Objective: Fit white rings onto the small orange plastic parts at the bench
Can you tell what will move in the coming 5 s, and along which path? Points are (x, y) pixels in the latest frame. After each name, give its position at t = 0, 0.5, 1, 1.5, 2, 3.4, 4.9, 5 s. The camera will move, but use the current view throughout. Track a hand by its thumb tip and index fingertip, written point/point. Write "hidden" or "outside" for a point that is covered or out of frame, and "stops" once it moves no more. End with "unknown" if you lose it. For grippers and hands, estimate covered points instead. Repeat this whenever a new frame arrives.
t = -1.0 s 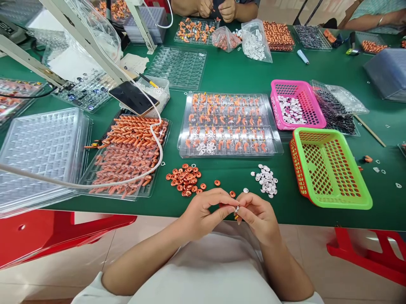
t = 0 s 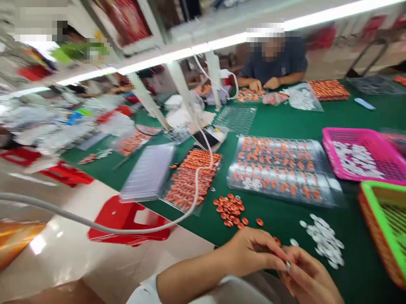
thin white ring: (288, 265) (289, 258) (288, 255) (287, 256) (285, 255) (282, 254) (289, 263) (291, 266)
left hand: (292, 275)/(289, 266) (288, 259)/(292, 259) (288, 256)/(292, 256) (291, 258)/(289, 257) (291, 257)/(288, 256) (280, 252)/(286, 254) (255, 178)/(256, 179) (251, 173)/(254, 174)
right hand: (288, 262)/(288, 270) (293, 259)/(289, 261) (292, 256)/(290, 259) (289, 256)/(288, 261) (286, 255)/(286, 260) (285, 254)/(285, 259) (291, 263)/(291, 271) (294, 266)/(294, 273)

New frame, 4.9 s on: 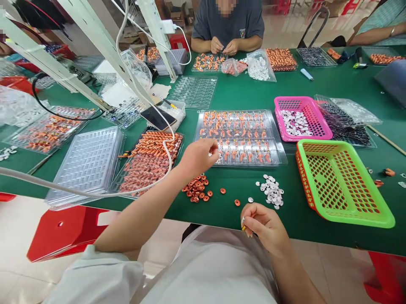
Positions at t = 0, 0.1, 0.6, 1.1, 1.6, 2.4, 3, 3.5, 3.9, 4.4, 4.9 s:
small orange plastic part with yellow tab: (245, 225) (246, 227) (276, 227) (269, 226) (261, 221) (242, 222) (245, 217) (247, 219) (247, 218) (245, 219) (243, 215)
thin white ring: (244, 219) (245, 221) (276, 220) (269, 219) (261, 215) (239, 220) (244, 213) hidden hidden hidden hidden
small white disc: (251, 200) (251, 200) (251, 200) (251, 201) (249, 204) (237, 208) (238, 211) (242, 213) stops
left hand: (214, 153)/(216, 154) (212, 149)/(215, 150) (234, 196)/(241, 193) (252, 202)/(251, 201) (248, 206)/(250, 204) (240, 213)/(241, 210) (242, 216)/(240, 211) (243, 218)/(246, 214) (244, 215)/(246, 213) (241, 215)/(246, 214) (241, 215)/(245, 211)
right hand: (245, 218)/(246, 224) (246, 219)/(247, 225) (276, 218)/(275, 222) (271, 219)/(269, 222) (265, 216)/(262, 219) (246, 224)/(242, 224) (250, 214)/(250, 220) (249, 214)/(249, 221) (248, 213)/(249, 220) (247, 214)/(249, 221) (245, 212)/(248, 218)

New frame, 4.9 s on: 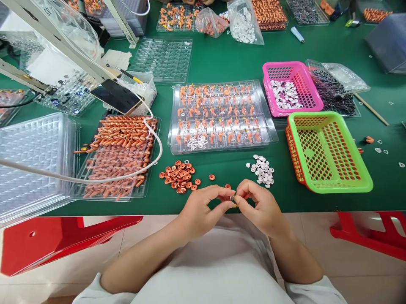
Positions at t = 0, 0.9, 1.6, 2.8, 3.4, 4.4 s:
small orange plastic part with yellow tab: (235, 201) (231, 201) (232, 202) (232, 201) (232, 200) (241, 210)
small white disc: (232, 198) (231, 198) (232, 197) (232, 197) (232, 197) (240, 207)
left hand: (232, 201)/(236, 196) (228, 197)/(231, 199) (231, 200)/(234, 195) (228, 199)/(232, 196) (228, 199)/(233, 198) (222, 200)/(225, 197)
right hand: (236, 197)/(240, 203) (237, 203)/(234, 202) (238, 201)/(234, 199) (239, 198)/(232, 196) (238, 198)/(235, 201) (245, 209)/(241, 210)

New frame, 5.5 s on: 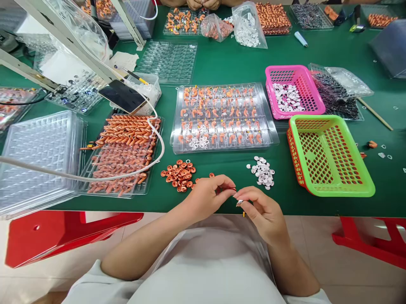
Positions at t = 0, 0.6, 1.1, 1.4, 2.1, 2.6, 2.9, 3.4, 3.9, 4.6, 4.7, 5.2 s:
small orange plastic part with yellow tab: (242, 207) (237, 203) (237, 198) (235, 198) (233, 197) (231, 197) (230, 200) (224, 193) (225, 197) (229, 198) stops
small white disc: (239, 202) (234, 196) (234, 194) (233, 194) (232, 192) hidden hidden hidden hidden hidden hidden hidden
round orange cap: (234, 190) (230, 194) (231, 193) (231, 192) (231, 193) (229, 194) (228, 196) (222, 191) (224, 192) (227, 194) stops
left hand: (232, 190)/(233, 192) (230, 195)/(238, 192) (231, 198)/(239, 191) (231, 197)/(239, 190) (230, 196)/(235, 192) (227, 198)/(234, 193) (226, 201)/(234, 195) (222, 195)/(227, 188) (224, 196)/(231, 190) (225, 197)/(234, 192) stops
right hand: (243, 202)/(238, 201) (239, 198)/(233, 198) (237, 193)/(239, 198) (237, 193)/(238, 199) (234, 193)/(236, 198) (233, 193)/(234, 198) (231, 195)/(232, 200) (227, 190)/(226, 195) (232, 194)/(228, 200) (231, 193)/(231, 199) (231, 193)/(231, 199) (230, 195)/(232, 202)

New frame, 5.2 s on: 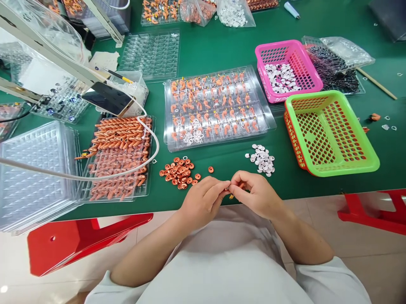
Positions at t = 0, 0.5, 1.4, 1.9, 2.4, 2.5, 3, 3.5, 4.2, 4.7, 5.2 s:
small orange plastic part with yellow tab: (230, 191) (229, 190) (228, 189) (228, 188) (224, 191) (225, 192) (222, 189) (228, 192) (229, 193) (227, 194) (225, 191)

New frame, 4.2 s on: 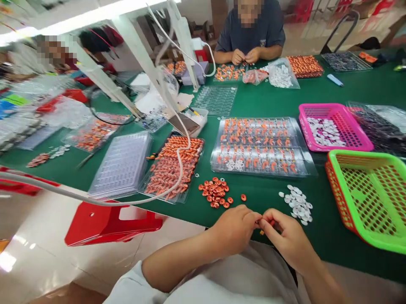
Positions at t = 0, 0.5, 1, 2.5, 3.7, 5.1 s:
right hand: (259, 220)/(263, 231) (259, 222)/(262, 230) (260, 220)/(264, 229) (264, 218)/(262, 217) (261, 220)/(258, 219) (262, 222)/(265, 230)

